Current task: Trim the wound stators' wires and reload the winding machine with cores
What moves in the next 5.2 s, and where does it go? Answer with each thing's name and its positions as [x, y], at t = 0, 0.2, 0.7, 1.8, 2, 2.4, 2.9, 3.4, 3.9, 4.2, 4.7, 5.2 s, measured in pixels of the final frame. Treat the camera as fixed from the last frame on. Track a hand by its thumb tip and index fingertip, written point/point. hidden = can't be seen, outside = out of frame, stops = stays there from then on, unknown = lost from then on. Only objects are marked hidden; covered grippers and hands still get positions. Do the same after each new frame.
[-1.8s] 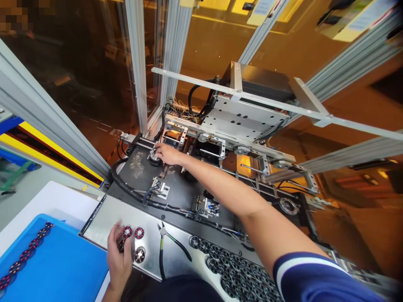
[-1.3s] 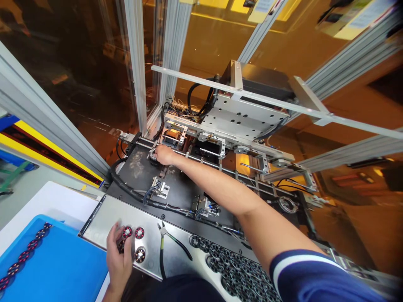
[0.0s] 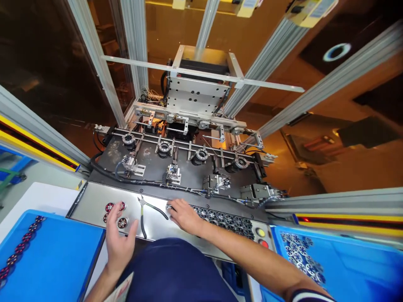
black and silver stator core: [170, 207] [168, 207] [153, 220] [156, 230] [162, 157] [163, 146] stops
black and silver stator core: hidden hidden hidden hidden [185, 217] [185, 217] [185, 217] [185, 217] [185, 217] [185, 217] [182, 220] [192, 233]
left hand: [136, 220]/[119, 204] [146, 219]/[141, 207] [146, 220]/[151, 207] [155, 235]/[153, 217] [142, 215]/[140, 204] [137, 214]/[135, 208] [140, 212]/[138, 207] [141, 211]/[140, 208] [137, 217]/[137, 214] [161, 219]/[162, 213] [181, 227]/[184, 225] [187, 236]/[181, 228]
right hand: [171, 216]/[168, 211] [167, 213]/[167, 210] [155, 232]/[151, 218] [165, 229]/[159, 235] [163, 163]/[162, 169] [163, 149]/[161, 146] [161, 148]/[160, 144] [160, 149]/[160, 146] [177, 152]/[165, 148] [175, 151]/[165, 148] [192, 168]/[180, 157] [191, 237]/[183, 227]

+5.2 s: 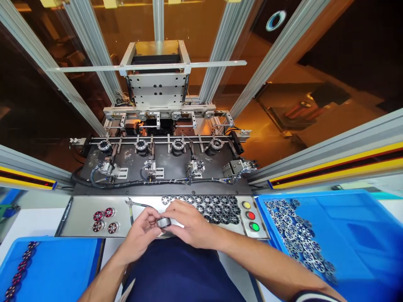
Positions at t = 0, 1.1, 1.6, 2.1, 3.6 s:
black and silver stator core: [164, 222] [177, 141] stops
black and silver stator core: [166, 200] [166, 200] [161, 202] [153, 205] [146, 215]
left hand: [162, 227]/[159, 220] [162, 209]/[166, 200] [163, 206]/[163, 206] [151, 207]/[152, 202] [148, 220]/[146, 210]
right hand: [165, 227]/[157, 219] [176, 145]/[175, 147] [176, 146]/[173, 143] [175, 148]/[173, 145] [151, 224]/[142, 214]

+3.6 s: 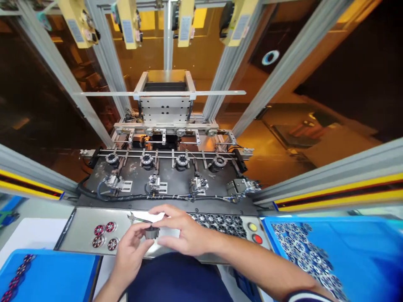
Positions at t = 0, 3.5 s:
black and silver stator core: [152, 232] [220, 158]
left hand: [152, 237]/[150, 226] [136, 228]/[137, 217]
right hand: [156, 242]/[148, 231] [199, 165]/[182, 162]

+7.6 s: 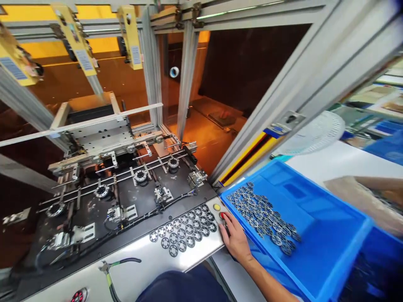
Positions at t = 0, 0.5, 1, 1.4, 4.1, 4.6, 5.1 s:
right hand: [222, 225]/[222, 213] [228, 247]/[230, 230] [222, 237]/[222, 219] [221, 235]/[222, 217] unknown

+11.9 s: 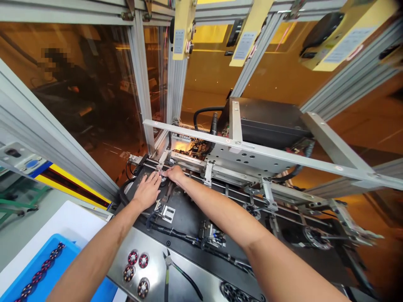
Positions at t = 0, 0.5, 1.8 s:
left hand: [161, 189]/[164, 178] [162, 189]/[163, 176] [198, 204]/[205, 189]

